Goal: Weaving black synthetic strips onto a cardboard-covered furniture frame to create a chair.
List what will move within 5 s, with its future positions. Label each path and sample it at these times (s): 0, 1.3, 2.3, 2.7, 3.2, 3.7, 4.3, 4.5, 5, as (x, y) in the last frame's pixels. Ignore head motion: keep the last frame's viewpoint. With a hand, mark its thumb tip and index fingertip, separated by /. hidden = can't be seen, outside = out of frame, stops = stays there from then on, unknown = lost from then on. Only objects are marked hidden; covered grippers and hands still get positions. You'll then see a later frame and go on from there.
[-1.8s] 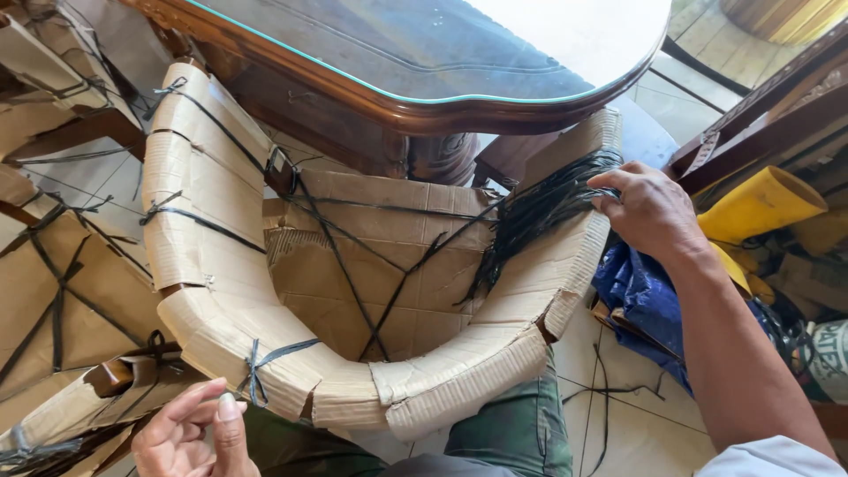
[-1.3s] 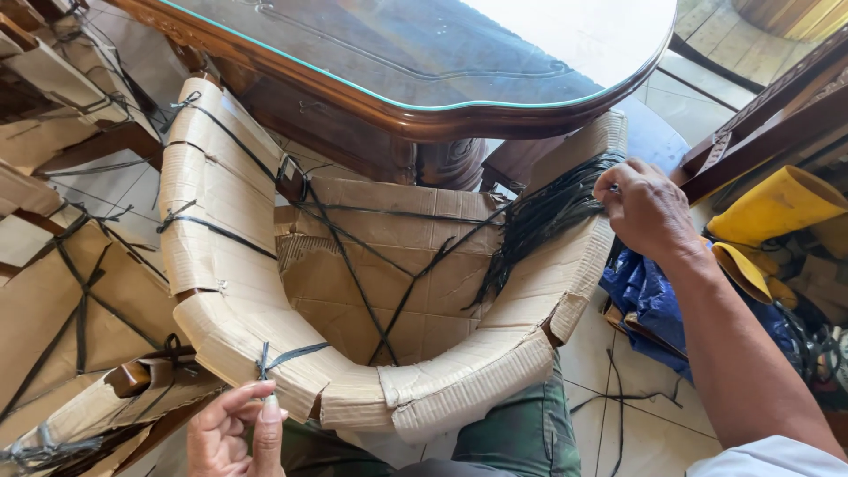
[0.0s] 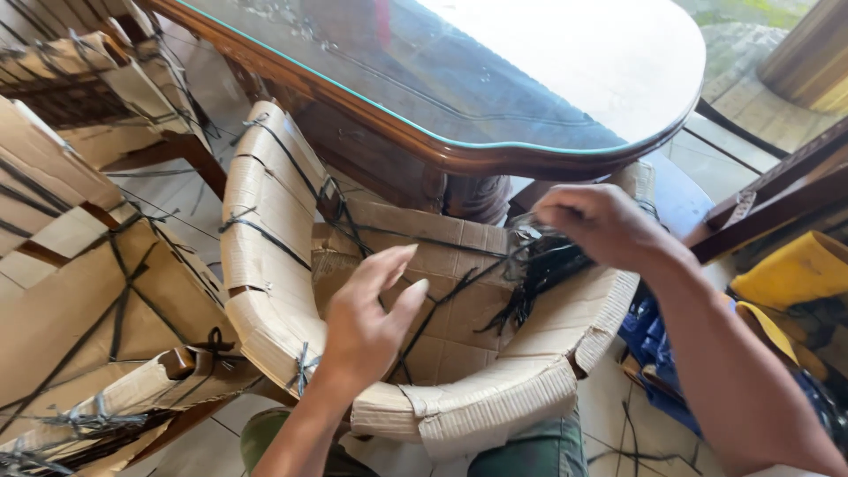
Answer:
black plastic strip: (521, 238) (420, 204) (403, 240) (403, 227) (401, 225) (406, 223) (402, 220) (400, 218) (397, 224)
left hand: (422, 285)/(412, 255) (389, 219)/(393, 241) (407, 244)/(413, 252) (384, 217)/(388, 243) (373, 212)/(379, 251) (388, 222)/(389, 234) (372, 209)/(379, 250) (370, 210)/(381, 243) (371, 218)/(376, 231)
right hand: (543, 219)/(537, 219) (449, 182)/(440, 205) (411, 238)/(396, 226) (419, 222)/(424, 233) (425, 210)/(430, 241) (419, 221)/(423, 220) (429, 199)/(429, 234) (423, 206)/(421, 229) (414, 225)/(416, 221)

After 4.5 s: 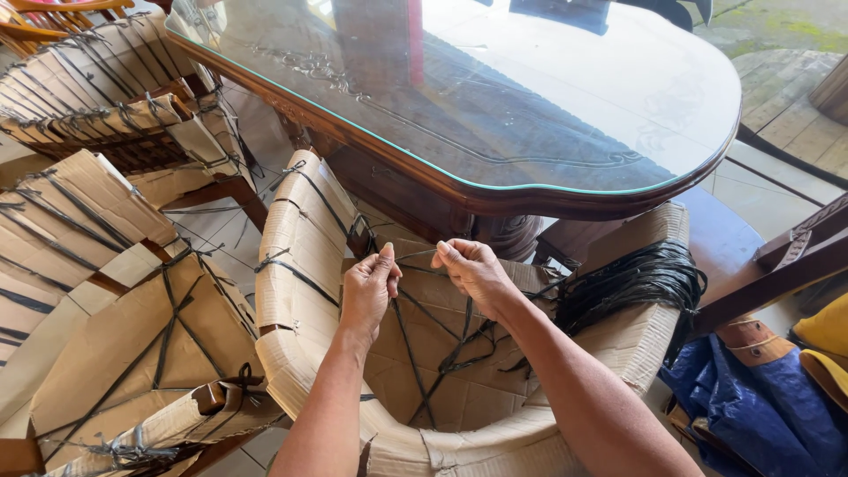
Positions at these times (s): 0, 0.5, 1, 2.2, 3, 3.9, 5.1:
black plastic strip: (416, 253) (414, 258) (397, 278) (353, 380) (343, 340) (277, 354) (289, 333)
left hand: (387, 245)/(396, 277) (388, 252)/(393, 264) (374, 282)/(373, 308) (372, 386)/(363, 379) (255, 421)/(271, 430) (298, 358)/(293, 355) (274, 345)/(276, 349)
right hand: (439, 242)/(437, 264) (431, 260)/(433, 255) (419, 273)/(421, 271) (397, 354)/(407, 353) (361, 313)/(373, 321) (272, 343)/(285, 356) (302, 296)/(311, 306)

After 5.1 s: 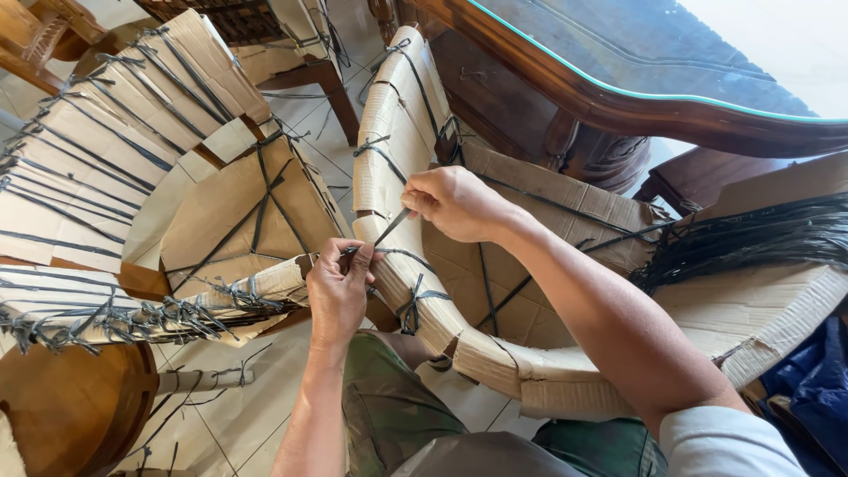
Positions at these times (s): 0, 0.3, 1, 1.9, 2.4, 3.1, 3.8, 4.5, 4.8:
black plastic strip: (387, 235) (395, 240) (373, 253) (376, 269) (376, 264) (392, 253) (390, 251) (369, 243) (365, 239)
left hand: (370, 243)/(370, 248) (381, 244)/(382, 251) (365, 238)/(373, 248) (341, 239)/(342, 242) (386, 260)/(380, 269) (376, 246)/(382, 277) (397, 253)/(395, 252) (383, 239)/(373, 241) (369, 239)/(352, 226)
right hand: (408, 199)/(413, 212) (425, 214)/(429, 216) (379, 255)/(376, 241) (385, 261)/(388, 265) (382, 257)/(385, 259) (407, 250)/(414, 257) (386, 239)/(384, 251) (390, 242)/(388, 245) (378, 249)/(385, 246)

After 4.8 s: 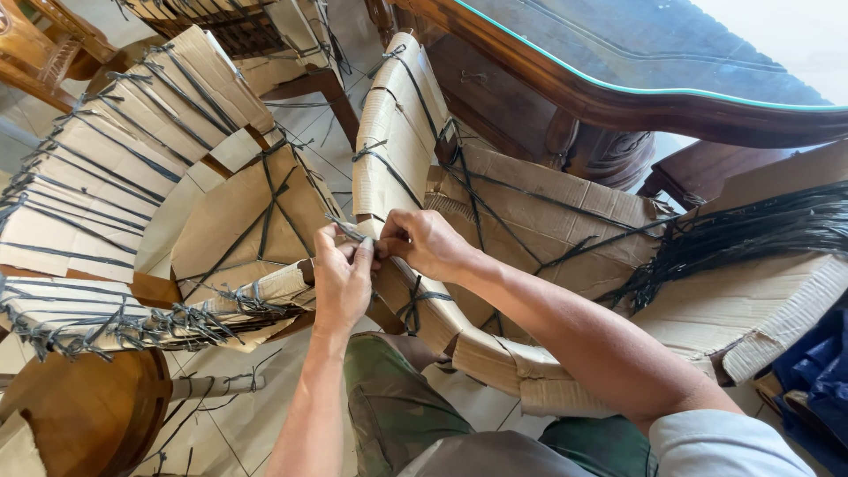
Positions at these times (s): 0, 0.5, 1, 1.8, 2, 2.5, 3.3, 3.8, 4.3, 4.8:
black plastic strip: (363, 240) (368, 239) (370, 240) (372, 236) (379, 251) (383, 256) (381, 254) (383, 257) (391, 259) (391, 259)
left hand: (368, 240)/(351, 227) (383, 256)/(355, 229) (380, 258)/(356, 233) (373, 256)/(357, 229) (376, 256)/(361, 236) (382, 264)/(379, 251) (385, 259)/(378, 261) (373, 278)/(365, 278) (382, 263)/(373, 257) (588, 169)/(577, 166)
right hand: (376, 249)/(383, 246) (380, 243)/(379, 241) (384, 250)/(380, 246) (388, 243)/(388, 249) (386, 248)/(387, 253) (389, 250)/(388, 257) (386, 250)/(388, 252) (388, 243)/(394, 247) (410, 205)/(410, 208) (508, 229)/(512, 227)

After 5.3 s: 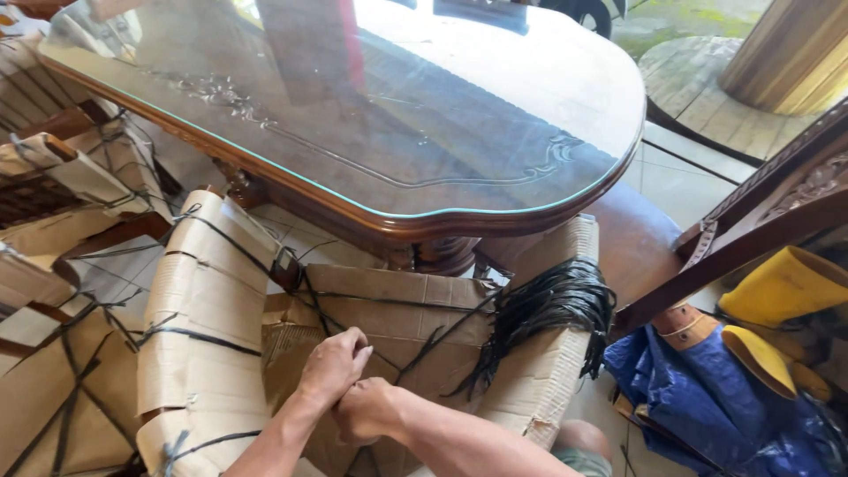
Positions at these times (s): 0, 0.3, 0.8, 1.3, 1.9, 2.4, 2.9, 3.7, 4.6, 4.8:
black plastic strip: hidden hidden hidden hidden hidden (603, 295) (535, 298) (358, 282) (317, 265) (321, 316)
left hand: (367, 350)/(362, 348) (366, 347)/(361, 348) (361, 324)/(354, 331) (362, 315)/(360, 327) (356, 298)/(352, 311) (363, 302)/(356, 316) (399, 341)/(394, 290) (288, 272)/(300, 289) (273, 273)/(289, 282) (283, 271)/(291, 277)
right hand: (345, 441)/(352, 422) (343, 435)/(351, 417) (356, 385)/(378, 387) (371, 358)/(380, 365) (485, 282)/(466, 282) (607, 301)/(605, 293) (567, 288)/(561, 287) (430, 284)/(427, 294) (419, 291)/(418, 264) (347, 367)/(359, 328)

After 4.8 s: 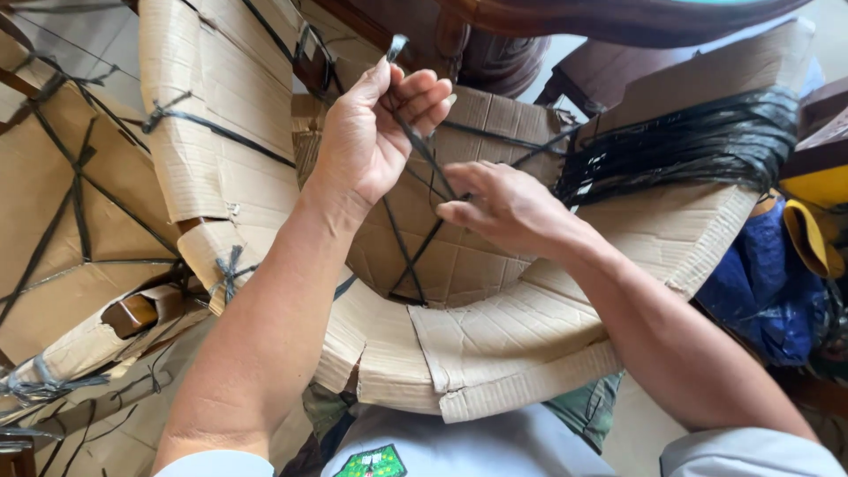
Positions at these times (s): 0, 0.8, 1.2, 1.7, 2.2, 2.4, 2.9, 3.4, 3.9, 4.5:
black plastic strip: (419, 143) (482, 121) (469, 92) (500, 60) (534, 148) (528, 172) (457, 158) (350, 304) (397, 326) (401, 316)
left hand: (376, 63)/(391, 75) (474, 108)/(460, 148) (398, 68)/(390, 107) (405, 78)/(374, 49) (509, 165)/(500, 192) (492, 162)/(481, 189) (452, 137)/(438, 151) (184, 378)/(186, 380) (386, 326)/(380, 316) (394, 313)/(391, 312)
right hand: (443, 214)/(451, 169) (495, 128)/(499, 138) (540, 93)/(538, 123) (574, 88)/(561, 115) (588, 79)/(571, 99) (578, 92)/(562, 97) (464, 165)/(454, 155) (420, 243)/(419, 236) (404, 282)/(412, 273) (402, 292)/(413, 283)

